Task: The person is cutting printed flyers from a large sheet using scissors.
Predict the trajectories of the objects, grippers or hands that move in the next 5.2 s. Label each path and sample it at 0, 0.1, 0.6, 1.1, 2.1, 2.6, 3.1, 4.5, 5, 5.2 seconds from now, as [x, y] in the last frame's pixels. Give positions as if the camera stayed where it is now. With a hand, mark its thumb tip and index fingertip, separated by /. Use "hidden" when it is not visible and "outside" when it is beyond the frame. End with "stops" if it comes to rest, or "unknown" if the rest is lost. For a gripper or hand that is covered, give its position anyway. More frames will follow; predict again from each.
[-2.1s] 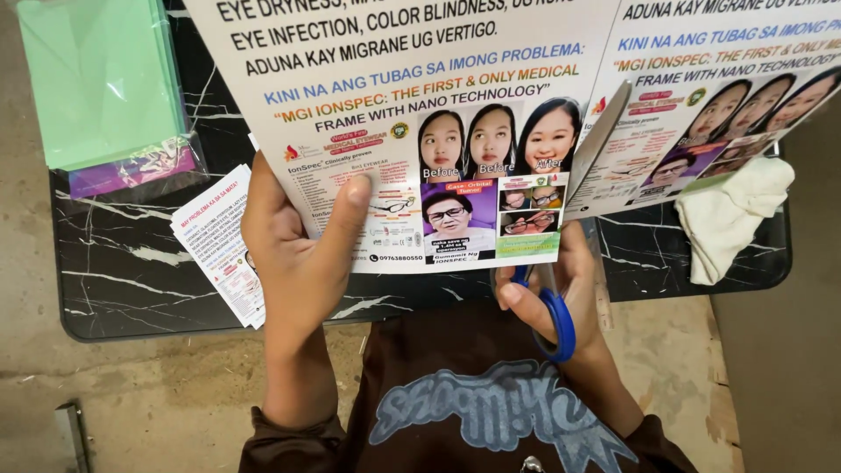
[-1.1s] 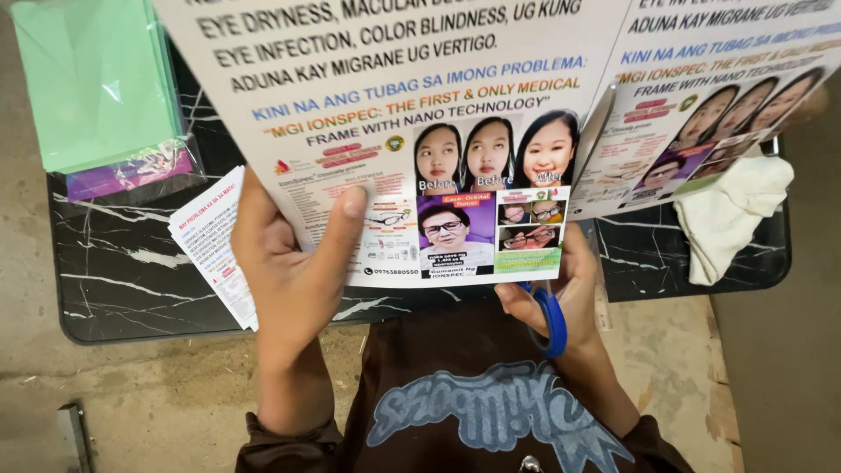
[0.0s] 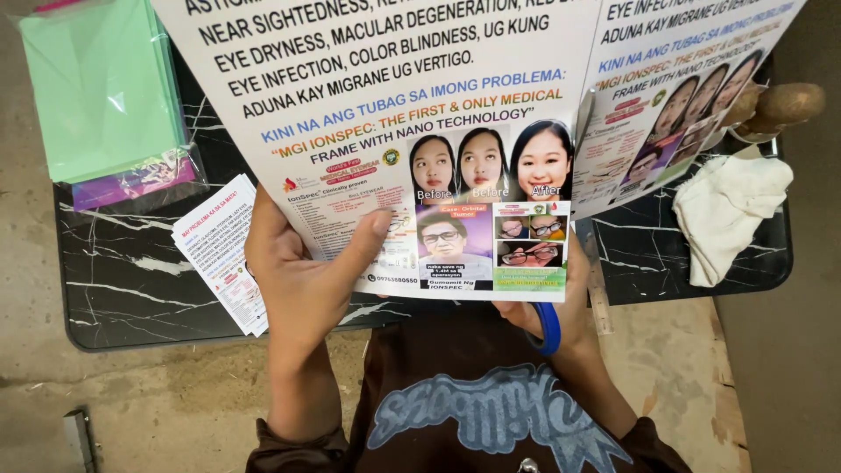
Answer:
blue-handled scissors: [555, 256] [554, 256] [515, 234] [543, 252] [547, 236] [548, 229] [546, 223] [559, 202] [559, 195] [559, 195]
printed eyewear flyer: [401, 112] [400, 111] [378, 90] [396, 106] [404, 111] [413, 110] [415, 114] [414, 127] stops
printed eyewear flyer: [690, 66] [696, 65] [595, 46] [690, 63] [681, 58] [673, 57] [681, 49] [665, 44] [679, 56] [673, 57]
left hand: [381, 218]/[328, 163] [380, 217]/[325, 163] [363, 198]/[315, 164] [365, 212]/[319, 154] [379, 217]/[341, 167] [383, 220]/[347, 172] [383, 222]/[346, 169] [380, 235]/[344, 185] stops
right hand: [496, 290]/[520, 225] [499, 295]/[522, 241] [482, 287]/[518, 237] [495, 310]/[519, 229] [492, 253]/[524, 226] [525, 223]/[521, 214] [535, 219]/[523, 191] [527, 215]/[528, 209] [513, 226]/[529, 215] [504, 231]/[528, 213]

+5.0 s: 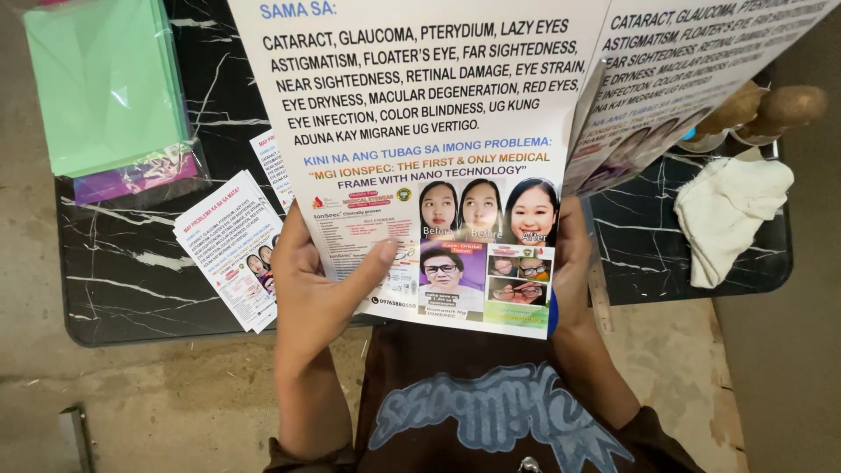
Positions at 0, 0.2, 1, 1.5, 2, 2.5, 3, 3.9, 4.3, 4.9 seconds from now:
blue-handled scissors: [565, 204] [566, 204] [571, 183] [569, 180] [578, 174] [585, 175] [610, 155] [623, 144] [617, 145] [560, 137]
printed eyewear flyer: [428, 137] [424, 138] [429, 145] [428, 146] [439, 153] [446, 160] [463, 174] [481, 184] [473, 182] [444, 160]
printed eyewear flyer: [690, 72] [684, 73] [694, 70] [689, 65] [704, 70] [710, 73] [729, 66] [729, 69] [720, 57] [653, 71]
left hand: [388, 246]/[354, 192] [388, 247]/[353, 194] [390, 251]/[359, 199] [390, 252]/[359, 200] [396, 258]/[366, 209] [400, 263]/[374, 214] [412, 270]/[387, 217] [420, 275]/[398, 219] [418, 277]/[397, 224] [403, 256]/[381, 211]
right hand: [518, 233]/[535, 223] [510, 238]/[534, 221] [507, 235]/[542, 211] [499, 239]/[539, 208] [510, 231]/[546, 200] [537, 213]/[550, 206] [568, 194]/[569, 162] [577, 184]/[577, 152] [574, 180]/[574, 149] [509, 182]/[530, 161]

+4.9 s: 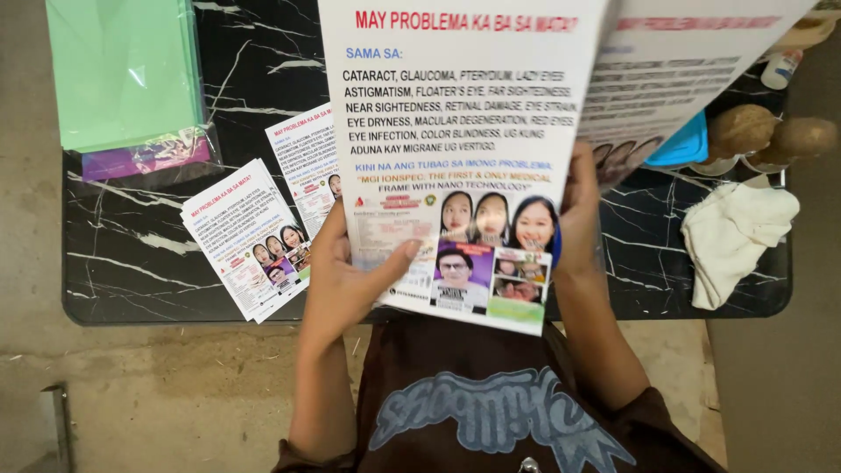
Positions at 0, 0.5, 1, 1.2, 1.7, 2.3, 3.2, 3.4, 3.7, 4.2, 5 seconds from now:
blue-handled scissors: [576, 138] [498, 155] [628, 183] [663, 229] [670, 237] [655, 215] [686, 230] [672, 225] [670, 221] [656, 225] [647, 225]
printed eyewear flyer: [456, 155] [399, 160] [280, 151] [236, 200] [238, 230] [242, 246] stops
printed eyewear flyer: [670, 79] [569, 252] [569, 252] [569, 252] [569, 252] [583, 258] [313, 180] [310, 161] [329, 164] [331, 169] [336, 168]
left hand: [414, 248]/[393, 201] [388, 205]/[374, 183] [273, 202]/[260, 192] [223, 233]/[215, 221] [225, 265]/[198, 265] [547, 256]/[534, 218] [274, 187]/[274, 188] [282, 193]/[277, 194] [320, 192]/[289, 186] [328, 191]/[284, 185] [318, 192]/[289, 183]
right hand: [522, 180]/[544, 160] [479, 175]/[494, 161] [584, 204]/[623, 191] [626, 236]/[666, 229] [629, 249]/[673, 246] [622, 240]/[664, 224] [651, 225]/[697, 225] [637, 225]/[682, 224] [632, 224]/[674, 224] [623, 226]/[663, 223] [614, 230]/[653, 225]

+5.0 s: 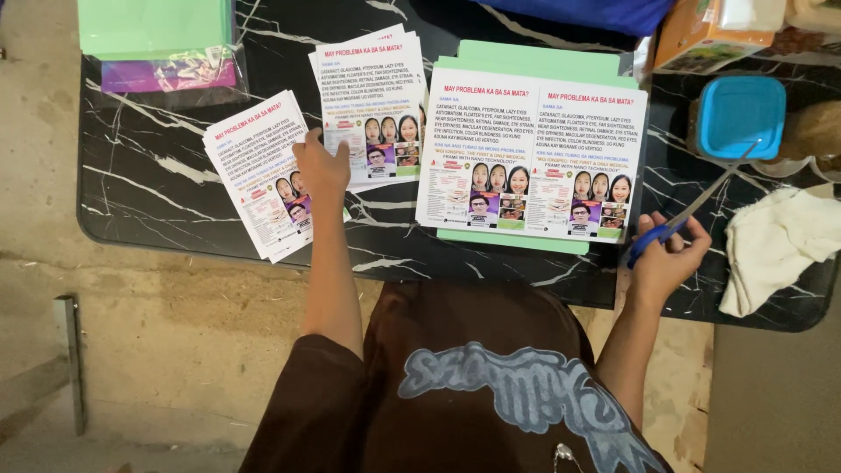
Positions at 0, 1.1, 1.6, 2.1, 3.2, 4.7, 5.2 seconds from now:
blue-handled scissors: [681, 218] [681, 210] [678, 209] [672, 208] [563, 223] [567, 195] [571, 195]
printed eyewear flyer: [371, 112] [398, 116] stops
sheet printed with two flyers: [531, 155] [531, 155] [533, 154] [534, 147] outside outside outside
left hand: [345, 145]/[316, 131] [437, 177]/[418, 156] [434, 164]/[425, 162] [425, 154]/[422, 139] outside outside outside
right hand: [644, 220]/[687, 218] [637, 217]/[684, 213] [637, 215]/[680, 211] [632, 214]/[673, 211] [545, 303]/[550, 214] [539, 284]/[528, 192] [544, 286]/[534, 192]

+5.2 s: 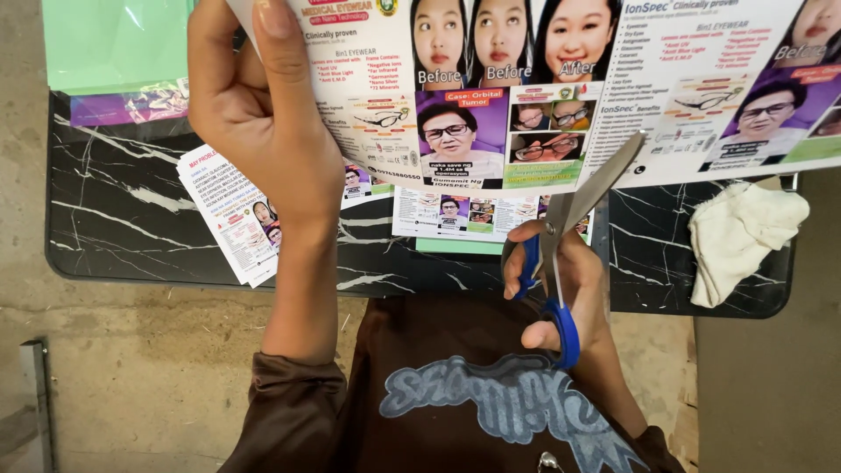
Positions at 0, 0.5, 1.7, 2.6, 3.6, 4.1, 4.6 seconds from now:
blue-handled scissors: [552, 240] [550, 243] [544, 239] [541, 237] [539, 250] [538, 251] [557, 244]
sheet printed with two flyers: [598, 46] [595, 45] [583, 46] [587, 51] [591, 63] [584, 65] [621, 85]
left hand: [270, 12]/[279, 4] [274, 21]/[276, 4] [281, 38]/[279, 11] [286, 42]/[286, 16] [294, 83]/[288, 63] [303, 103]/[278, 79] [346, 104]/[314, 77]
right hand: [530, 342]/[516, 233] [527, 339]/[513, 235] [512, 317]/[509, 248] [500, 298]/[509, 248] [505, 316]/[507, 253] [509, 320]/[504, 246] [512, 294]/[518, 251]

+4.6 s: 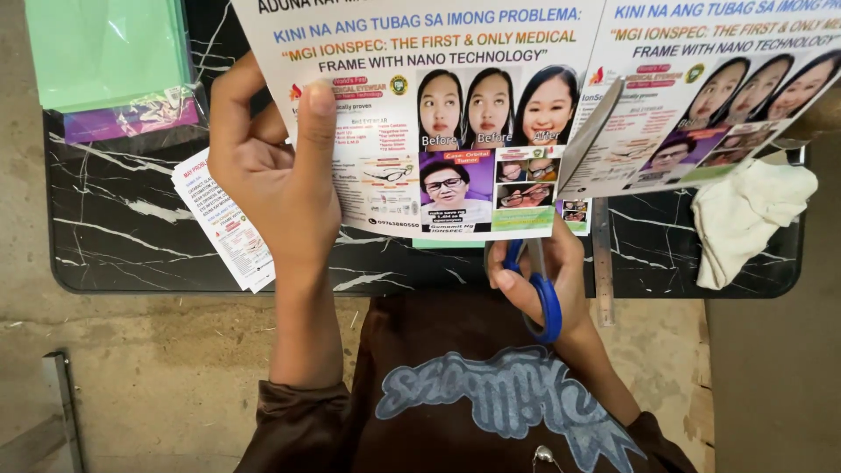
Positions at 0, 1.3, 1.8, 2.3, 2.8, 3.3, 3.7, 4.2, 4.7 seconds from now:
sheet printed with two flyers: [589, 59] [594, 68] [602, 72] [596, 73] [590, 74] [587, 73] [588, 74] [581, 72] [551, 68]
left hand: [320, 93]/[288, 69] [321, 101]/[286, 81] [358, 121]/[322, 80] [364, 123]/[326, 82] [361, 124]/[326, 88] [359, 128]/[323, 91] [364, 137]/[334, 105] [351, 130]/[336, 109] [347, 134]/[330, 105]
right hand: [498, 275]/[504, 232] [498, 265]/[513, 228] [509, 280]/[511, 228] [503, 273]/[511, 229] [501, 265]/[510, 232] [499, 263]/[512, 234] [498, 270]/[517, 233] [501, 263]/[520, 223] [499, 274]/[535, 214]

